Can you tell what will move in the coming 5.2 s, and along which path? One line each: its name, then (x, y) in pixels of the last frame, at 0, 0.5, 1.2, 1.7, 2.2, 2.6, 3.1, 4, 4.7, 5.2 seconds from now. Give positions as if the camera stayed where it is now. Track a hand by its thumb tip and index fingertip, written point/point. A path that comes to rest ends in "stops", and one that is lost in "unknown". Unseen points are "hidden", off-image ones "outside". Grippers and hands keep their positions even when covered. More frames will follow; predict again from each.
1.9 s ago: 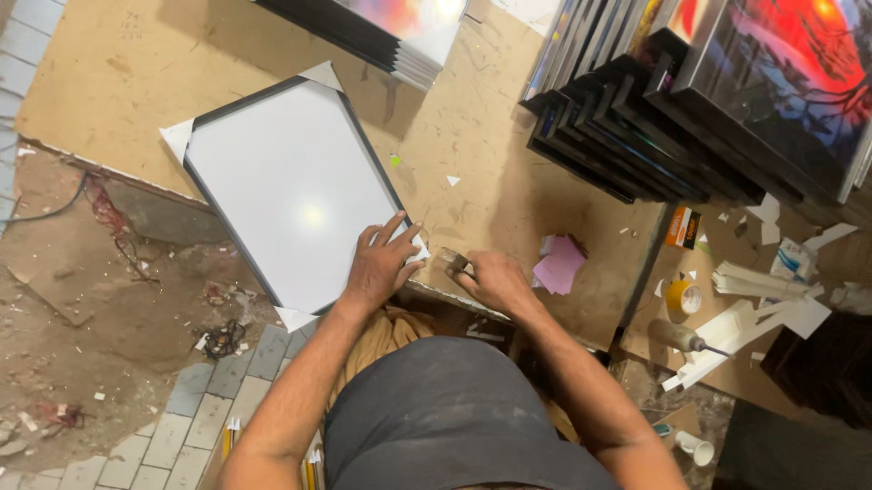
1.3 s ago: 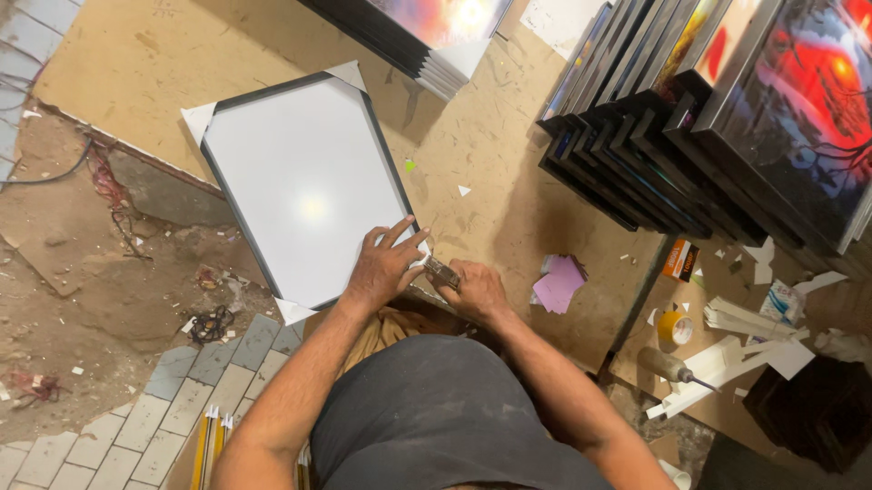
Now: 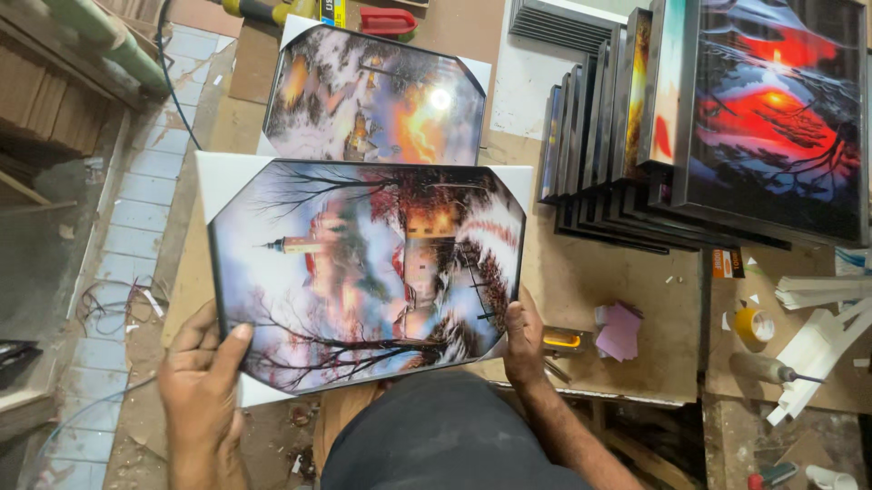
framed lighthouse winter picture: (368, 272) (355, 157) (371, 112) (379, 115) stops
framed red sunset picture: (777, 102) (777, 102) (777, 102) (777, 102) (770, 110) (762, 146) (695, 265) (427, 397) (434, 380) (435, 383)
white and purple paper corner protector: hidden hidden hidden hidden hidden hidden hidden hidden (664, 330) (638, 371)
left hand: (246, 332)/(229, 300) (244, 135)/(247, 113) (248, 137)/(249, 124) (308, 231)/(250, 185) (400, 356)/(363, 294) (422, 364)/(383, 295) (456, 329)/(427, 300) (454, 455)/(467, 430) (528, 444)/(533, 418) (527, 455)/(533, 432)
right hand: (514, 308)/(498, 279) (454, 169)/(444, 174) (429, 180)/(449, 167) (591, 200)/(619, 195) (698, 210)/(690, 214) (771, 268)/(725, 259) (788, 417)/(791, 386) (636, 367)/(637, 353) (701, 356)/(697, 348) (673, 399)/(673, 382)

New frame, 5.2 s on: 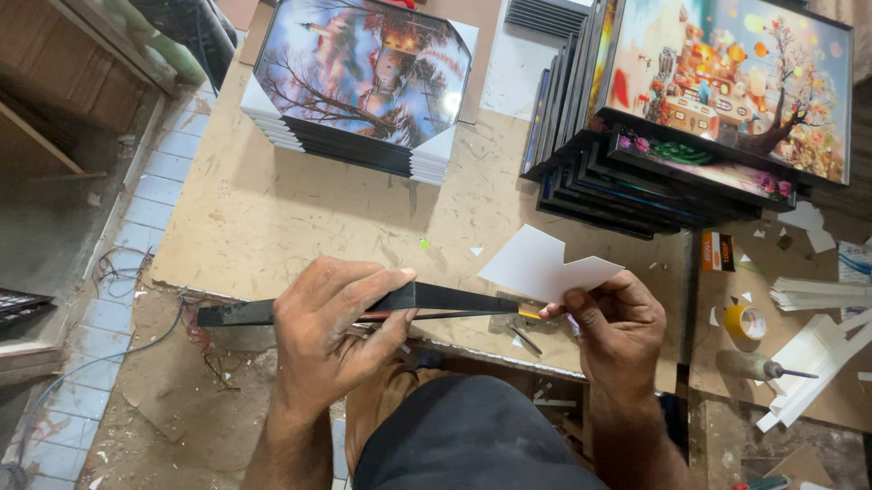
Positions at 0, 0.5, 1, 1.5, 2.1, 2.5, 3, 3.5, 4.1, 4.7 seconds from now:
framed red sunset picture: (375, 306) (382, 304) (385, 309) (387, 330) (365, 334) (313, 307) (336, 278) stops
metal staple gun with yellow handle: (520, 317) (520, 317) (520, 317) (520, 317) (520, 317) (516, 315) (519, 315) (474, 325) (458, 321) (522, 325)
white and purple paper corner protector: (545, 269) (508, 297) (425, 310) (442, 332) (459, 363) (403, 309) (437, 304) (430, 306) (426, 303) (442, 312)
left hand: (406, 308)/(402, 270) (430, 318)/(412, 267) (423, 320)/(389, 281) (423, 352)/(414, 320) (451, 383)/(457, 336) (400, 341)/(389, 308) (451, 308)/(444, 299) (444, 315)/(436, 299) (442, 312)/(435, 298) (338, 370)/(347, 363)
right hand: (575, 295)/(577, 281) (532, 308)/(545, 291) (460, 320)/(473, 304) (454, 348)/(471, 308) (441, 319)/(458, 350) (503, 321)/(517, 295) (505, 328)/(508, 290) (446, 329)/(467, 323) (430, 321)/(448, 319) (553, 316)/(585, 295)

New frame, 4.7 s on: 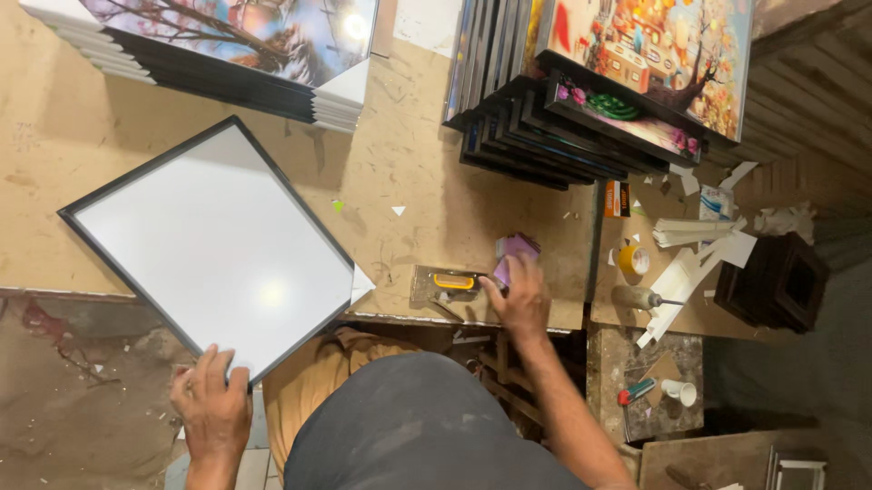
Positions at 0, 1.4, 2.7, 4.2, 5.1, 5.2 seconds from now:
framed red sunset picture: (215, 252) (268, 329) (301, 356) (240, 264) stops
metal staple gun with yellow handle: (450, 286) (450, 286) hidden (405, 292) (451, 298) (465, 303)
white and purple paper corner protector: (361, 283) hidden hidden (321, 161) (330, 159) (331, 159)
white and purple paper corner protector: hidden (395, 299) (417, 382) (375, 277) (384, 279) (386, 278)
left hand: (239, 366)/(249, 357) (381, 354)/(322, 284) (418, 409)/(409, 343) (395, 286)/(389, 271) (291, 335)/(274, 313) (204, 345)/(217, 343)
right hand: (478, 277)/(509, 253) (463, 308)/(489, 279) (400, 339)/(412, 369) (394, 298)/(417, 302) (428, 303)/(457, 286) (458, 291)/(485, 274)

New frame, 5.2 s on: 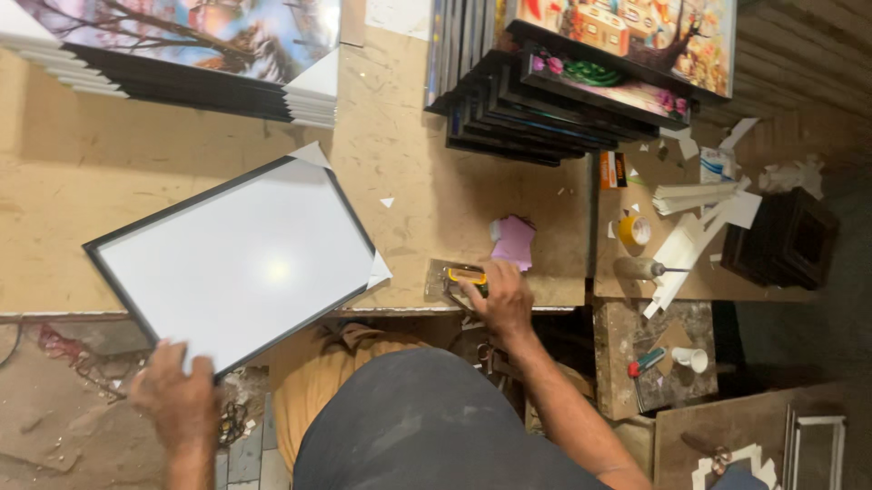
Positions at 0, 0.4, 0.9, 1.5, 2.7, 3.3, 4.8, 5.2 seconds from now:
framed red sunset picture: (234, 265) (237, 291) (208, 355) (223, 327) (259, 344) (204, 268) (201, 262) (208, 293)
metal staple gun with yellow handle: (458, 280) (458, 280) (458, 280) (458, 280) (458, 280) (437, 282) (444, 275) (444, 275)
white and purple paper corner protector: (311, 154) (308, 161) hidden hidden hidden (50, 247) (59, 245) (27, 271)
white and purple paper corner protector: (379, 269) (420, 215) (403, 269) hidden hidden (191, 142) (200, 135) (217, 155)
white and purple paper corner protector: hidden (512, 253) (510, 212) (347, 300) (270, 345) (343, 281) (353, 276) (390, 251)
left hand: (202, 352)/(214, 350) (190, 425)/(196, 400) (283, 359)/(238, 315) (329, 326)/(259, 274) (268, 358)/(248, 310) (353, 277)/(348, 272) (240, 366)/(251, 358) (220, 439)/(219, 413)
right hand: (452, 276)/(479, 257) (509, 265)/(509, 249) (536, 227)/(536, 221) (380, 292)/(392, 273) (364, 270)/(371, 272) (432, 304)/(442, 273) (447, 280)/(467, 253) (516, 263)/(511, 246)

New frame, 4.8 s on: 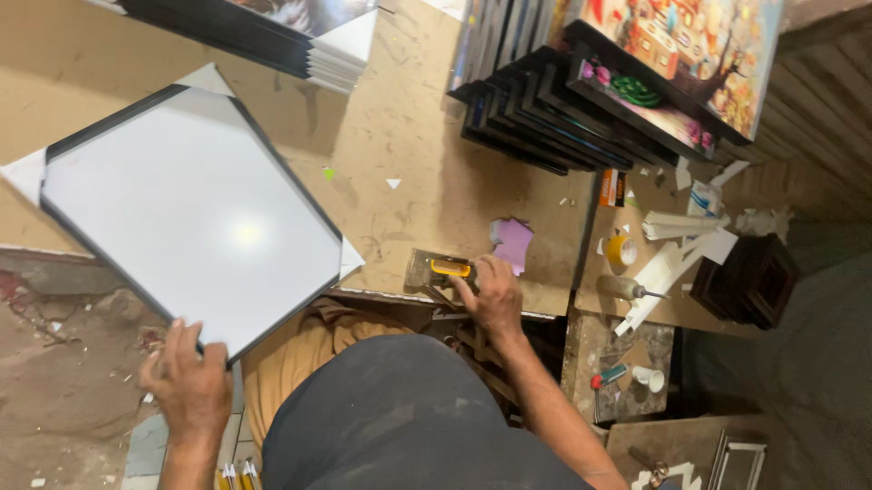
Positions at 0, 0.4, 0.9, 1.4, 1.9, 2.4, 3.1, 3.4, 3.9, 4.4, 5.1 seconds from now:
framed red sunset picture: (188, 218) (193, 253) (197, 299) (152, 221) (106, 208) (67, 221) (137, 225) (95, 164) (130, 152) (119, 146) (120, 164)
metal staple gun with yellow handle: (443, 272) (443, 272) (443, 272) (443, 272) (443, 272) (443, 272) (443, 272) (425, 268) (386, 264) (343, 249) (383, 235)
white and purple paper corner protector: (25, 174) outside hidden hidden hidden hidden outside outside outside outside outside
white and purple paper corner protector: (207, 78) (221, 102) hidden hidden hidden hidden hidden outside outside outside outside
white and purple paper corner protector: (350, 257) (391, 237) (454, 266) hidden hidden hidden hidden (275, 91) (257, 63) stops
white and purple paper corner protector: hidden (509, 256) (532, 218) (389, 232) (352, 236) (315, 275) (292, 248) (311, 230) (311, 212) (304, 207) (299, 216)
left hand: (216, 336)/(230, 329) (186, 412)/(187, 384) (286, 351)/(265, 296) (296, 283)/(187, 152) (237, 236)/(154, 193) (235, 292)/(184, 237) (257, 290)/(255, 195) (314, 251)/(305, 228) (330, 215)/(326, 193) (327, 219)/(318, 201) (267, 241)/(257, 216)
right hand: (446, 276)/(471, 252) (514, 268)/(512, 251) (554, 236)/(553, 233) (403, 234)/(424, 216) (347, 223)/(362, 204) (293, 291)/(306, 223) (420, 193)/(426, 205) (410, 277)/(431, 242) (374, 268)/(389, 256) (325, 250)/(341, 235) (345, 232)/(386, 227)

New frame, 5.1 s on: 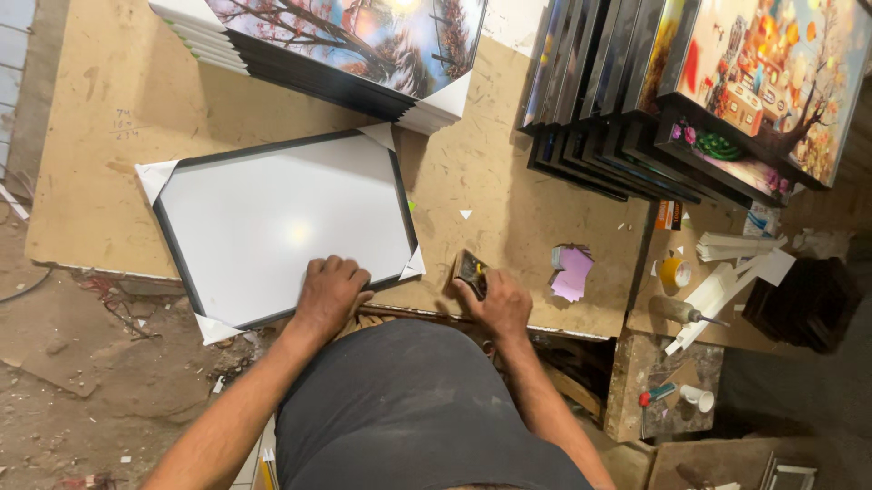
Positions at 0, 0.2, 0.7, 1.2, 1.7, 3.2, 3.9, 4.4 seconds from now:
framed red sunset picture: (283, 229) (281, 237) (305, 210) outside outside outside stops
framed autumn tree and house picture: (766, 79) (766, 79) (766, 79) (766, 79) (766, 79) (630, 196) (563, 266) (480, 304)
white and purple paper corner protector: (215, 329) (170, 339) (41, 129) outside outside outside stops
white and purple paper corner protector: (154, 177) (149, 166) (152, 85) outside outside stops
white and purple paper corner protector: (380, 135) (381, 136) (422, 129) (463, 121) (448, 101) (442, 94) stops
white and purple paper corner protector: (414, 265) (424, 268) (496, 166) outside outside outside stops
left hand: (389, 288)/(380, 266) (378, 296)/(369, 280) (239, 204)/(130, 143) outside outside (334, 216)/(328, 172) (343, 265)/(304, 187) (341, 331)/(293, 230)
right hand: (446, 275)/(480, 269) (455, 266)/(479, 240) (469, 232)/(471, 211) outside (442, 89)/(466, 89) (603, 276)/(603, 262) (601, 309)/(657, 246) (482, 299)/(496, 283)

